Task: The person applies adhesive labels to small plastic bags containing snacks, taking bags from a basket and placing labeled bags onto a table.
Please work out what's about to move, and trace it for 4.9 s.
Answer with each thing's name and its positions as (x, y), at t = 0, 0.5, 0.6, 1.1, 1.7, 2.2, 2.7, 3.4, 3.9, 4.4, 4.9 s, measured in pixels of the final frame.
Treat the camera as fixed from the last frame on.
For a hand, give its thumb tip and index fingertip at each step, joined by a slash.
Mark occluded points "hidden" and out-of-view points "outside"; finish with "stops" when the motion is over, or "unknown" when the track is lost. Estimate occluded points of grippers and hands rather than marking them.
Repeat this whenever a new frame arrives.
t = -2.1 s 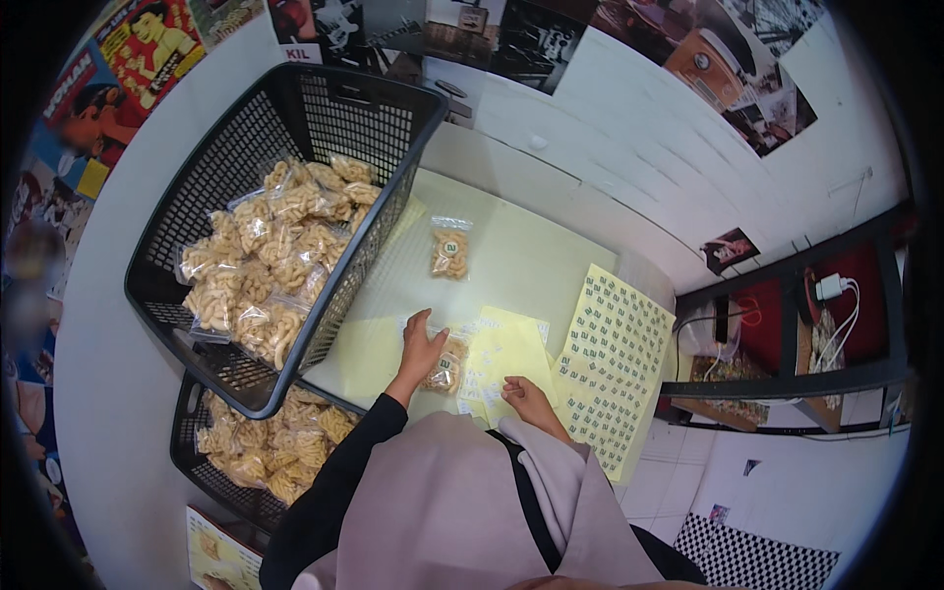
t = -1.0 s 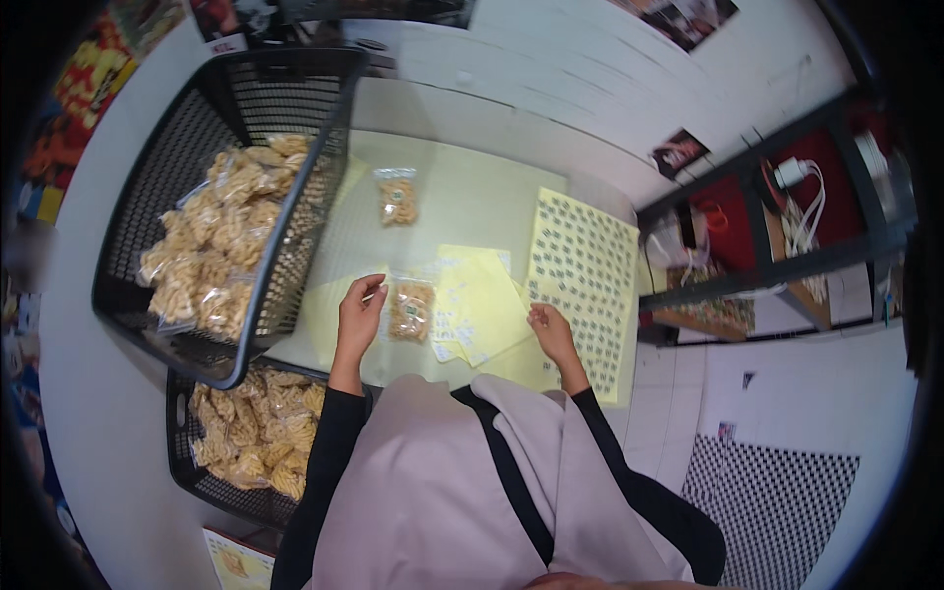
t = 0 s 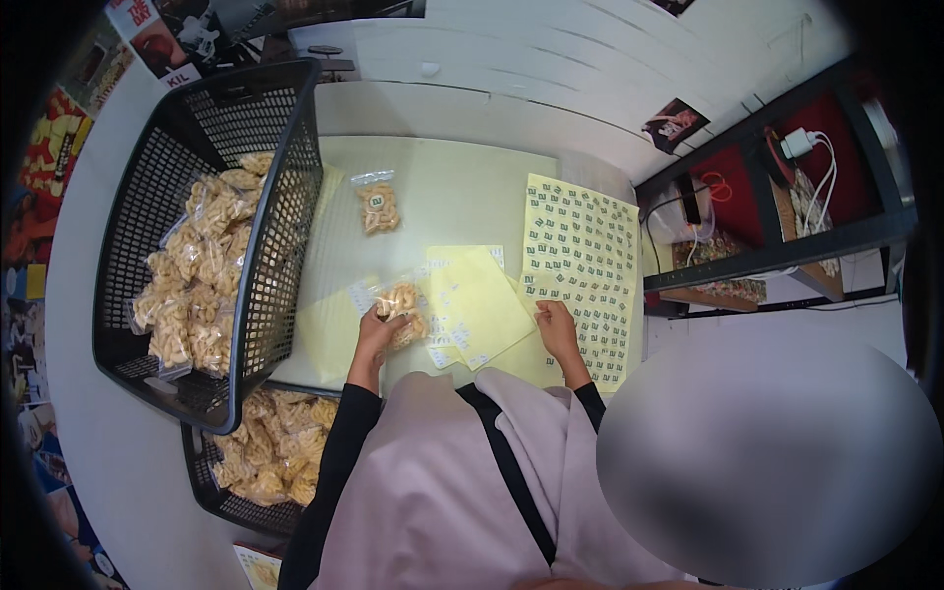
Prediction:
clear snack bag with green label: (400, 313) (354, 287) (303, 307) (185, 477) (237, 373) (382, 319) (398, 324) stops
left hand: (410, 318)/(396, 300) (329, 293)/(341, 266) (278, 331)/(282, 278) (160, 483)/(149, 453) (213, 388)/(210, 351) (373, 304)/(371, 298) (389, 311)/(378, 308) (388, 309)/(377, 305) (388, 309)/(377, 305) (390, 308)/(379, 303) (381, 317)/(379, 306)
right hand: (538, 316)/(540, 305) (525, 316)/(526, 306) (526, 318)/(527, 308) (532, 326)/(532, 316) (540, 305)/(540, 296) (514, 295)/(511, 289) (477, 310)/(472, 306) (504, 338)/(503, 327) (471, 351)/(474, 346) (475, 345)/(477, 344) (470, 339)/(473, 334)

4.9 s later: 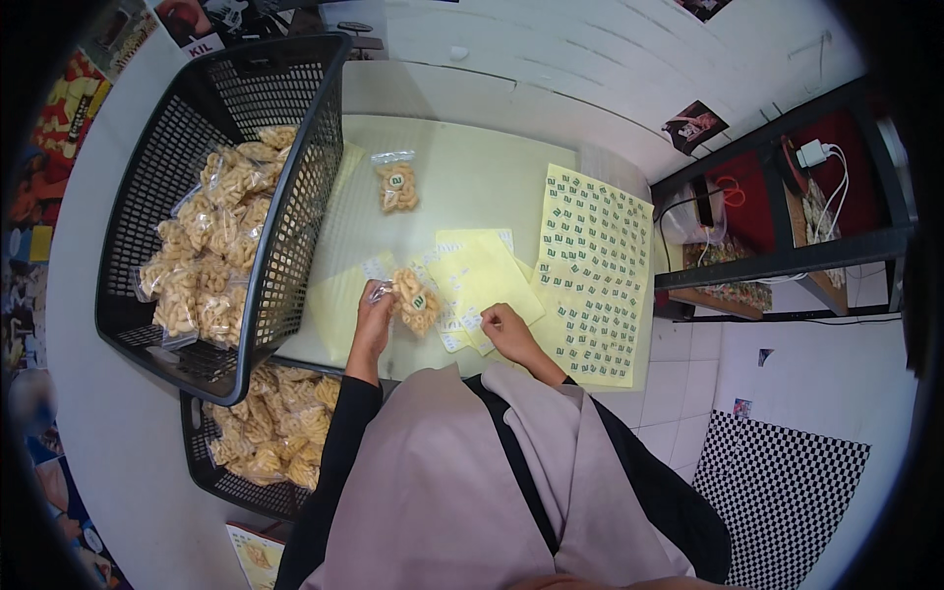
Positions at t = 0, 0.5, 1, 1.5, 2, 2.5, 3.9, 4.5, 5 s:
clear snack bag with green label: (415, 299) (459, 327) (462, 330) (458, 331) (460, 329) (461, 338) (522, 419) (510, 409) (398, 290)
left hand: (394, 297)/(392, 285) (448, 300)/(458, 289) (453, 303)/(464, 290) (452, 306)/(466, 295) (457, 305)/(470, 294) (457, 311)/(470, 302) (527, 406)/(527, 391) (516, 416)/(495, 379) (404, 297)/(386, 289)
right hand: (482, 324)/(485, 319) (474, 287)/(478, 286) (477, 291)/(482, 287) (480, 295)/(488, 290) (481, 294)/(488, 291) (479, 298)/(486, 293) (537, 397)/(534, 395) (541, 379)/(531, 383) (511, 330)/(502, 323)

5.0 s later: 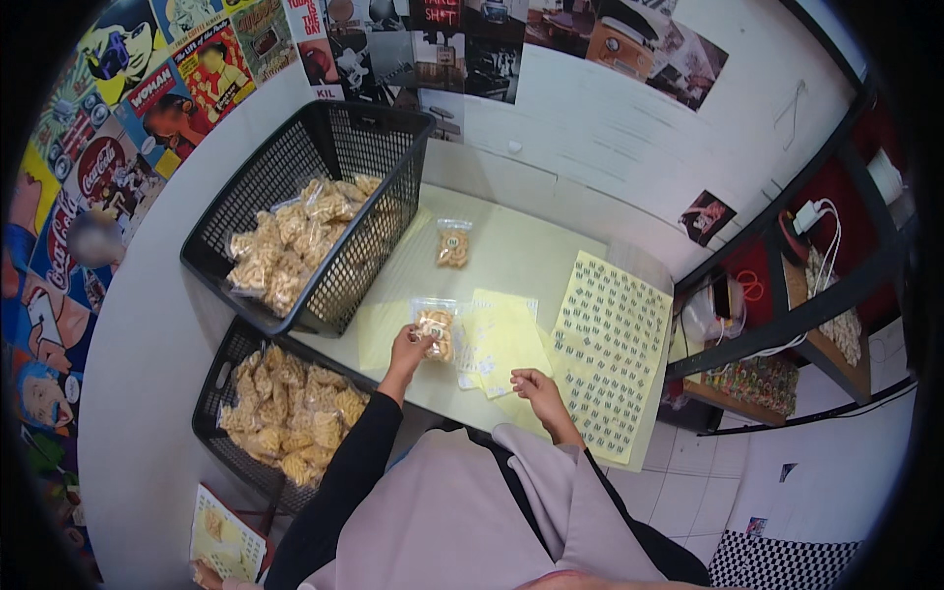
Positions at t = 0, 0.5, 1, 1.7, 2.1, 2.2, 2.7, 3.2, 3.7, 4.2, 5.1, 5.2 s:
clear snack bag with green label: (434, 330) (466, 249) (493, 246) stops
clear snack bag: hidden hidden hidden hidden (331, 141) (333, 107) (480, 256) (468, 374) stops
left hand: (437, 336)/(424, 328) (466, 252)/(451, 243) (448, 105)/(443, 96) (333, 230)/(326, 212) (336, 143)/(326, 143) (335, 103)/(329, 106) (491, 272)/(477, 244) (471, 353)/(475, 359) (465, 353)/(482, 367) stops
right hand: (519, 380)/(514, 375) (527, 385)/(525, 382) (511, 360)/(510, 356) (541, 376)/(543, 373) (536, 377)/(537, 371) (533, 377)/(535, 371) (510, 375)/(508, 370) (508, 390)/(505, 378) (498, 384)/(497, 374) (499, 383)/(499, 376) stops

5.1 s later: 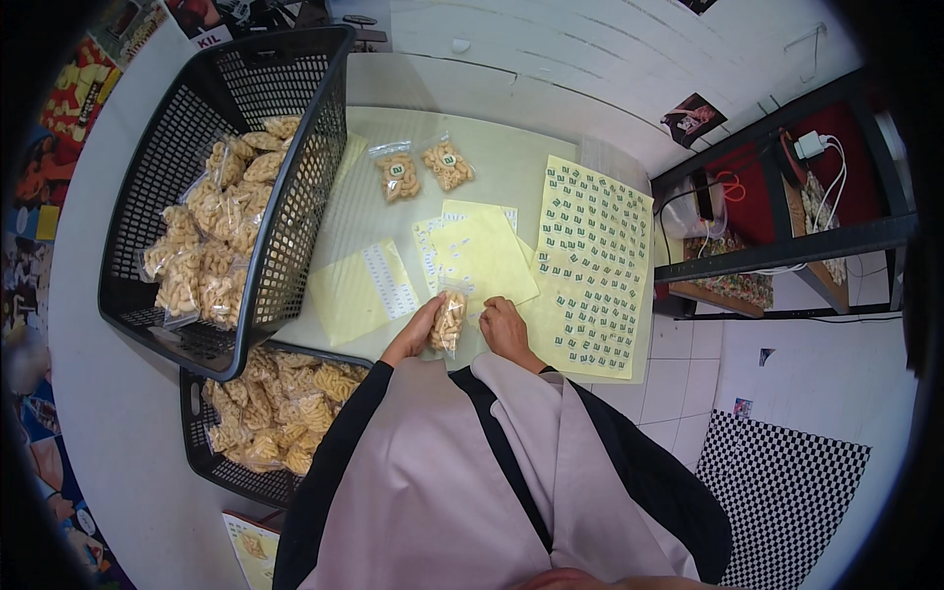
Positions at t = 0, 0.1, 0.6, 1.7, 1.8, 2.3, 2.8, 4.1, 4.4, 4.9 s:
clear snack bag: (448, 322) (449, 321) (450, 318) (448, 297) (448, 297) (448, 297) (449, 293) (512, 340) stops
left hand: (443, 295)/(460, 305) (444, 295)/(461, 306) (446, 293)/(462, 307) (480, 325)/(482, 317) (471, 327)/(474, 320) (483, 336)/(485, 334) (451, 299)/(412, 284) (522, 316)/(519, 305) (523, 314)/(522, 300) (522, 322)/(523, 308)
right hand: (485, 321)/(487, 317) (486, 319)/(488, 315) (493, 314)/(495, 304) (493, 329)/(493, 322) (489, 335)/(488, 327) (501, 337)/(502, 333) (531, 324)/(533, 322) (541, 303)/(542, 301) (538, 302)/(541, 300) (530, 307)/(534, 307)

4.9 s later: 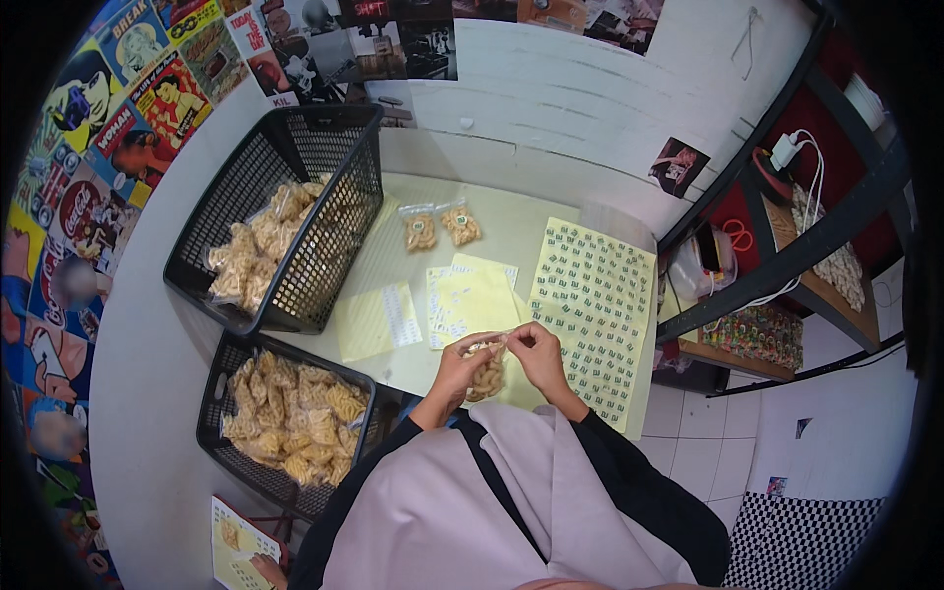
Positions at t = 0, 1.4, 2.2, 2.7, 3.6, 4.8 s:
clear snack bag: (485, 370) (487, 371) (480, 378) (481, 380) (446, 353) (441, 362)
left hand: (495, 349)/(500, 339) (494, 347)/(500, 337) (494, 350)/(487, 334) (490, 354)/(489, 341) (450, 369)/(418, 347) (500, 413)/(519, 398)
right hand: (507, 339)/(512, 341) (509, 337)/(514, 340) (506, 346)/(504, 348) (505, 348)/(503, 354) (563, 348)/(564, 345) (555, 381)/(557, 383)

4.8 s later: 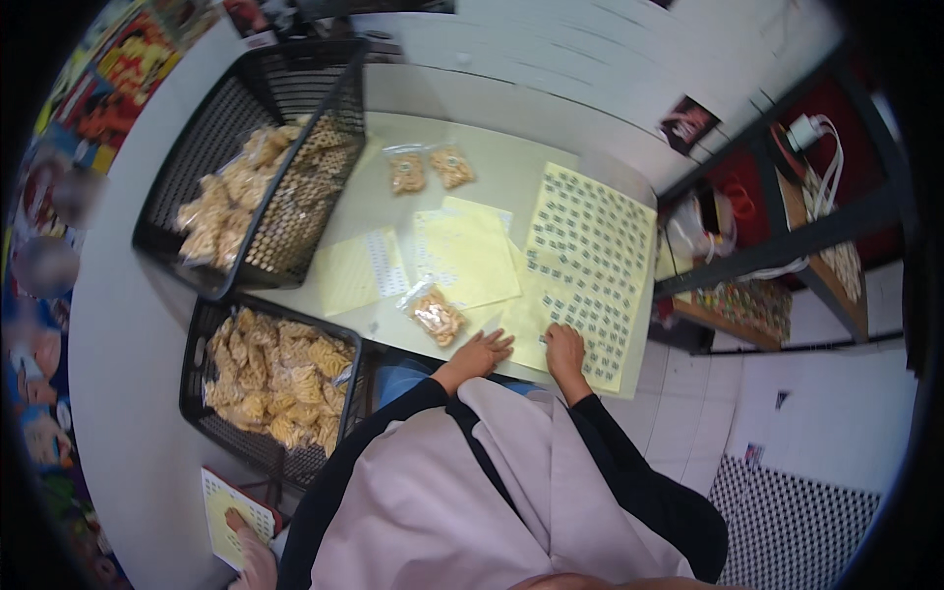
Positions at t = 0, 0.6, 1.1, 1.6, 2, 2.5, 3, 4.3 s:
clear snack bag: (434, 314) (434, 314) (434, 314) (434, 314) (434, 314) (436, 315) (440, 314) (471, 337)
small green logo sticker: hidden hidden hidden hidden hidden (544, 325) (522, 320) (480, 326)
left hand: (491, 366)/(511, 351) (505, 355)/(517, 347) (482, 306)/(472, 284) (340, 284)/(306, 289) (356, 284)/(322, 283) (429, 305)/(393, 294) (446, 299)/(427, 290) (483, 334)/(472, 306)
right hand: (549, 335)/(551, 336) (554, 329)/(556, 326) (552, 331)/(555, 328) (543, 331)/(547, 331) (544, 330)/(550, 328) (551, 320)/(555, 320) (526, 317)/(528, 316) (489, 323)/(491, 318)

